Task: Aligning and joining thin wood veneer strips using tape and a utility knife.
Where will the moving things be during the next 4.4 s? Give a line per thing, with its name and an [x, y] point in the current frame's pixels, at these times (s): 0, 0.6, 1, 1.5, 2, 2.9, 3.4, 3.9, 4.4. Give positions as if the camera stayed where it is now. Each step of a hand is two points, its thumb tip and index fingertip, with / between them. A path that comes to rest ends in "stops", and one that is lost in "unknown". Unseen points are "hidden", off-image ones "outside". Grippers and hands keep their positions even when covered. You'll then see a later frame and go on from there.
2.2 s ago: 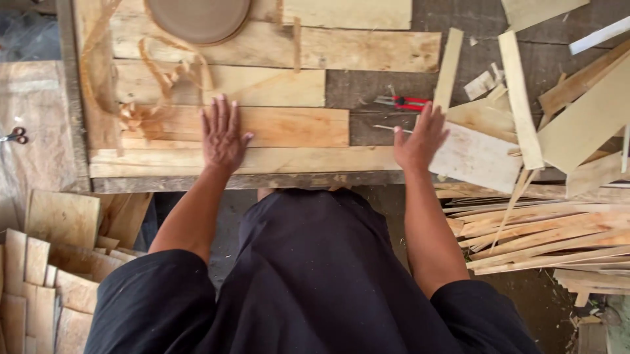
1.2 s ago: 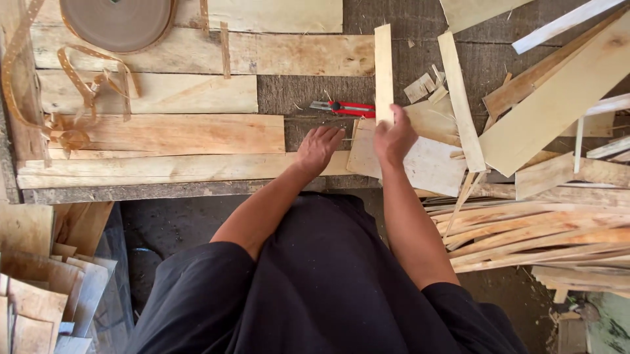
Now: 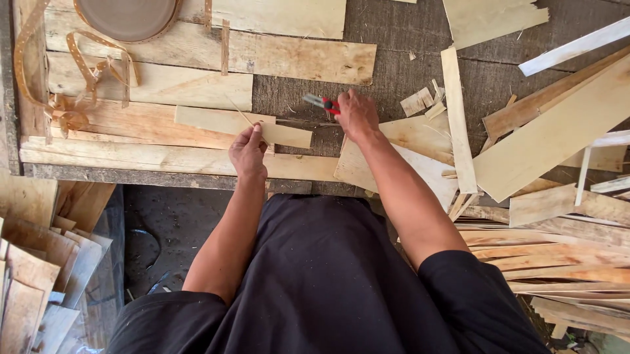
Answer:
red utility knife: [329, 105] [474, 133] [523, 111] [314, 86] [349, 93] [386, 83] [385, 83] [384, 83] [381, 111]
short pale veneer strip: [243, 127] [264, 118] [215, 122] [198, 137] [251, 111] [322, 88] stops
long narrow pale veneer strip: [459, 120] [463, 105] [521, 79] [494, 89] stops
thin wood sliver: [243, 115] [264, 106] [216, 115] [208, 132] [259, 115] [194, 102] stops
left hand: [257, 125]/[259, 125] [276, 114]/[279, 116] [223, 114]/[226, 115] [208, 129]/[211, 128] [265, 114]/[267, 112] [238, 100]/[218, 86] [276, 108]/[267, 85] [276, 107]/[268, 84] [275, 108]/[273, 86]
right hand: [338, 120]/[346, 105] [457, 148]/[479, 141] [493, 125]/[517, 124] [313, 101]/[322, 91] [335, 97]/[339, 93] [372, 90]/[375, 84] [371, 89]/[380, 87] [370, 89]/[379, 89] [376, 112]/[385, 108]

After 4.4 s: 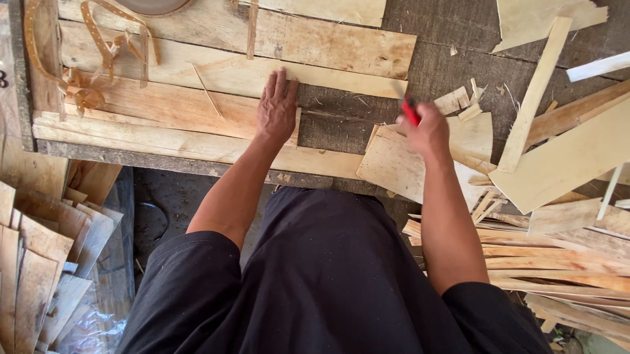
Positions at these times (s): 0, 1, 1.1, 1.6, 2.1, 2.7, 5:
red utility knife: [409, 112] [378, 132] [384, 130] [399, 134] [442, 98] [445, 127] [470, 131]
wide whitish veneer sheet: [418, 169] [433, 173] [434, 175] [452, 173] [483, 149] [474, 137] [458, 144]
long tan veneer strip: hidden [544, 184] [545, 187] [530, 181] [543, 153] [550, 150] [550, 150]
right hand: [405, 114]/[415, 110] [365, 154]/[389, 124] [376, 159]/[396, 131] [395, 159]/[415, 135] [431, 114]/[461, 85] [444, 142]/[454, 130] unknown

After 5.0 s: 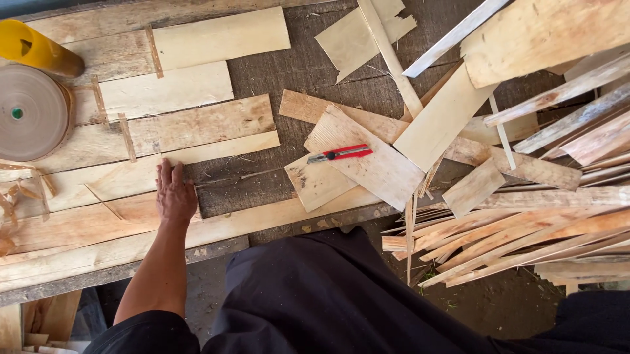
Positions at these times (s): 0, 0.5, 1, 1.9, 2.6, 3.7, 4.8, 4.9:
red utility knife: [341, 153] [341, 153] [341, 153] [362, 122] [393, 116] stops
long narrow pale veneer strip: [390, 57] [390, 57] [390, 57] [390, 57] [390, 57] [390, 57] [386, 56] [415, 45]
wide whitish veneer sheet: [364, 157] [364, 157] [364, 157] [364, 157] [349, 173] [457, 85] [362, 176] [362, 176]
left hand: [189, 181]/[179, 162] [189, 188]/[179, 169] [184, 188]/[171, 168] [179, 192]/[172, 172] stops

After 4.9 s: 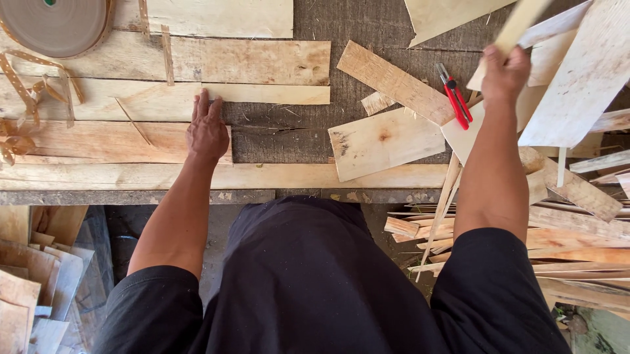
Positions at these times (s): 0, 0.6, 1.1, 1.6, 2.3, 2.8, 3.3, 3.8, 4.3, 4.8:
long narrow pale veneer strip: [524, 18] [422, 60] [328, 106] [275, 118] [277, 118] [288, 116] [423, 107] [402, 161] [408, 151] [517, 176]
short wide veneer piece with a knot: [386, 142] [386, 142] [386, 142] [386, 142] [386, 142] [386, 142] [386, 142] [386, 142] [392, 143] [392, 102]
left hand: [215, 121]/[219, 96] [199, 112]/[215, 98] [189, 118]/[192, 115] [186, 131]/[189, 128] [208, 156]/[194, 134] [211, 157]/[196, 135] [215, 159]/[190, 132] [263, 171]/[250, 152] [344, 151]/[340, 139] [334, 77]/[331, 66]
right hand: [488, 46]/[490, 49] [382, 71]/[385, 68] [274, 117]/[274, 117] [265, 123]/[263, 123] [288, 120]/[286, 118] [293, 120]/[290, 119] [420, 97]/[422, 98] [393, 163]/[397, 155] [410, 165]/[408, 156] [489, 171]/[487, 167]

